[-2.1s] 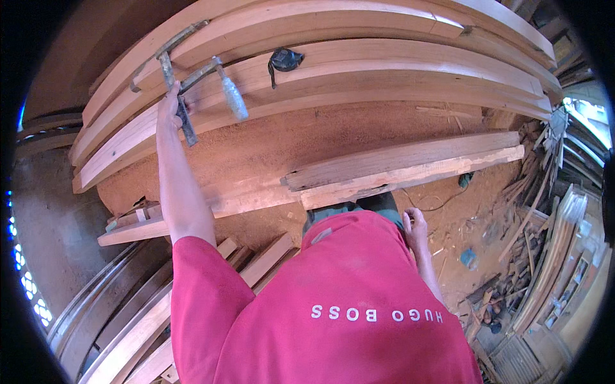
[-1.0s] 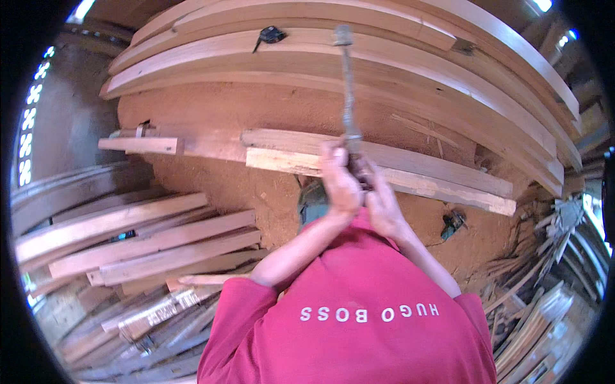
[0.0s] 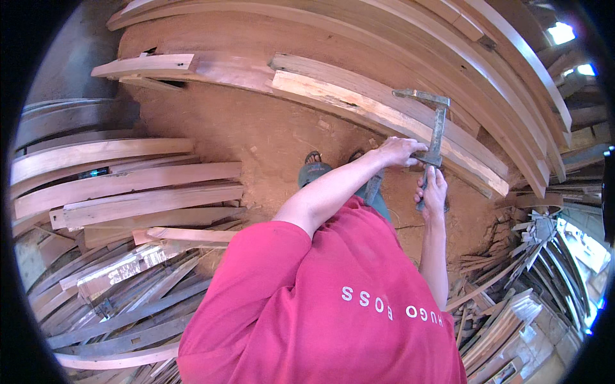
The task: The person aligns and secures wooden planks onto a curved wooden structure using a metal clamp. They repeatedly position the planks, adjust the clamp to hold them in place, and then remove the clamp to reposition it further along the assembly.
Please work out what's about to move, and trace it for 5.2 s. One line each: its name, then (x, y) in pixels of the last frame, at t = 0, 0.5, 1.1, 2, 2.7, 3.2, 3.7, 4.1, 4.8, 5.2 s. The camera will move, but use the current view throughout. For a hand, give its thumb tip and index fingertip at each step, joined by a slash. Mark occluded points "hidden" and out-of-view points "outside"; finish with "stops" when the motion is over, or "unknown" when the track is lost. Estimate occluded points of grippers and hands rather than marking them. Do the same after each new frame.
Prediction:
metal F-clamp: (435, 146) (433, 134) (426, 136) (428, 134) (425, 135) stops
left hand: (419, 165)/(424, 148) (419, 155)/(422, 139) (414, 147)/(420, 142) (417, 142)/(423, 137) (412, 141)/(418, 136) (411, 147)/(417, 137) (410, 149)/(415, 137) (408, 149)/(413, 137) (332, 164)/(324, 163) (338, 159)/(330, 161)
right hand: (431, 167)/(424, 167) (430, 155)/(424, 158) (422, 155)/(422, 160) (422, 156)/(423, 155) (417, 158)/(420, 155) (417, 158)/(418, 157) (416, 158)/(418, 157) (414, 156)/(417, 158) stops

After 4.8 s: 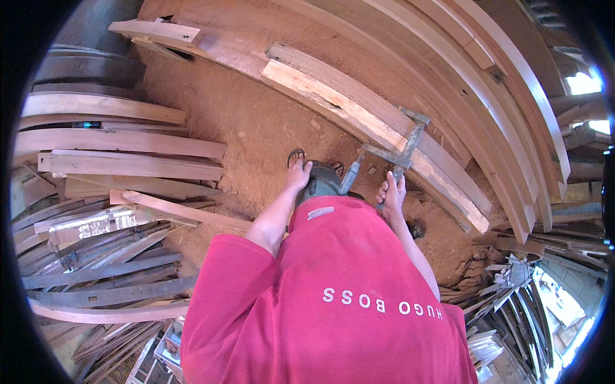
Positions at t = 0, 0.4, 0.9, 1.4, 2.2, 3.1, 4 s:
metal F-clamp: (406, 154) (407, 154) (412, 155) (417, 169) stops
pale wooden beam with one rough face: (384, 133) (384, 133) (384, 133) (372, 129) (368, 127) (368, 129) (375, 129)
left hand: (311, 162)/(304, 159) (317, 159)/(310, 159) (297, 105)/(295, 110) (284, 76)/(279, 85) (294, 77)/(280, 66) (286, 76)/(280, 69) (292, 71)/(287, 62)

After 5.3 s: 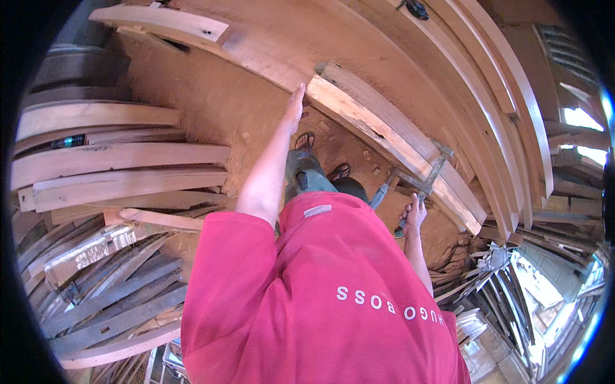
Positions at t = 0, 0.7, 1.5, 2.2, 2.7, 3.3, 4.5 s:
metal F-clamp: (430, 180) (457, 176) (517, 110) (507, 117) stops
pale wooden beam with one rough face: (401, 151) (401, 151) (401, 151) (405, 177) (404, 186) (397, 184) (378, 171)
darker brown wooden beam: (410, 134) (410, 134) (410, 134) (410, 134) (410, 134) (410, 134) (401, 152)
left hand: (302, 83)/(307, 87) (301, 135)/(295, 135) (322, 166)/(311, 169) (283, 93)/(273, 96) (268, 73)/(262, 78) (269, 76)/(262, 81) (287, 67)/(273, 81)
right hand: (415, 194)/(414, 201) (439, 194)/(430, 194) (500, 113)/(492, 116) (472, 228)/(473, 234) (469, 236)/(467, 236) (470, 237)/(468, 232) (470, 233)/(462, 232)

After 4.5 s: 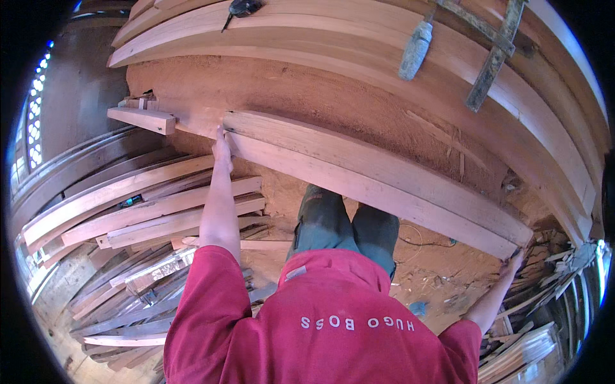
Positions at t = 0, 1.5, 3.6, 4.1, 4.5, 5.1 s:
pale wooden beam with one rough face: (363, 190) (362, 225) (371, 200) (366, 191) (378, 188) (378, 188)
darker brown wooden beam: (373, 165) (362, 186) (374, 166) (357, 155) (339, 150) (347, 148)
left hand: (218, 127)/(227, 135) (233, 149)/(221, 157) (244, 106)/(231, 109) (237, 108)/(236, 113) (221, 130)/(219, 121) (234, 124)/(243, 122)
right hand: (525, 249)/(517, 245) (529, 244)/(528, 246) (530, 248)/(529, 255) (510, 91)/(527, 87) (465, 84)/(488, 80) (321, 142)/(333, 127)

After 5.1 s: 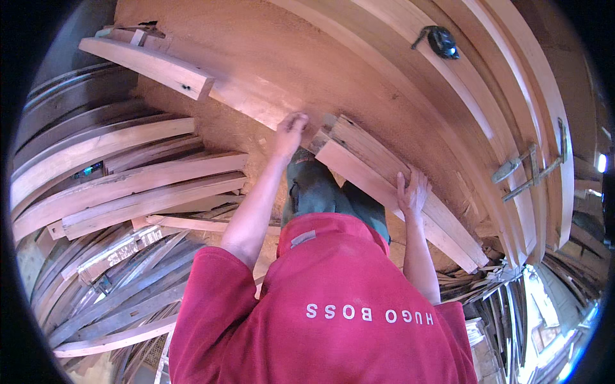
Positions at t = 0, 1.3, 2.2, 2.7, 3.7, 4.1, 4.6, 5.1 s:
darker brown wooden beam: (408, 180) (419, 191) (421, 194) (429, 200) stops
left hand: (306, 118)/(308, 116) (337, 139)/(328, 130) (334, 136)/(325, 130) (332, 137)/(324, 132) (314, 162)/(358, 130) (314, 159)/(355, 130) (456, 69)/(464, 40) (368, 151)/(368, 127)
right hand: (399, 174)/(410, 164) (387, 181)/(409, 161) (386, 180)/(407, 161) (386, 180)/(405, 163) (416, 235)/(444, 203) (417, 229)/(442, 200) (461, 208)/(477, 198) (522, 167)/(520, 168)

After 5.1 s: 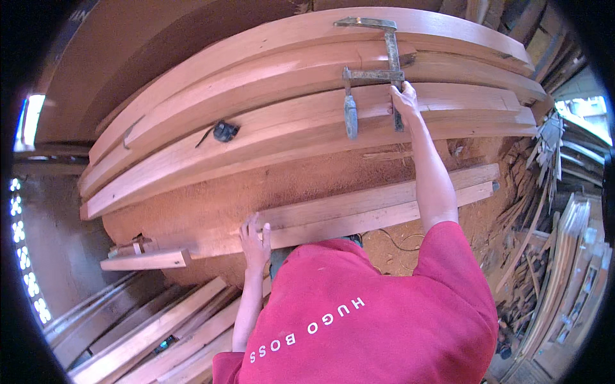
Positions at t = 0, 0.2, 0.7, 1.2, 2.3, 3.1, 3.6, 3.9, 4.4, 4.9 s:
metal F-clamp: (392, 67) (395, 79) (324, 225) (326, 247) (396, 221) stops
left hand: (269, 223)/(257, 210) (256, 218)/(247, 207) (284, 220)/(288, 207) (309, 270)/(309, 245) (368, 233)/(369, 233) (364, 232)/(362, 236) (370, 238)/(360, 233) (364, 238)/(363, 235) (370, 236)/(367, 234) (369, 254)/(366, 249)
right hand: (392, 86)/(396, 87) (392, 99)/(397, 103) (339, 243)/(349, 242) (334, 266)/(343, 267) (400, 234)/(401, 240) (398, 231)/(396, 238) (399, 229)/(399, 235) (398, 228)/(397, 234) (402, 227)/(400, 232) (414, 231)/(411, 236)

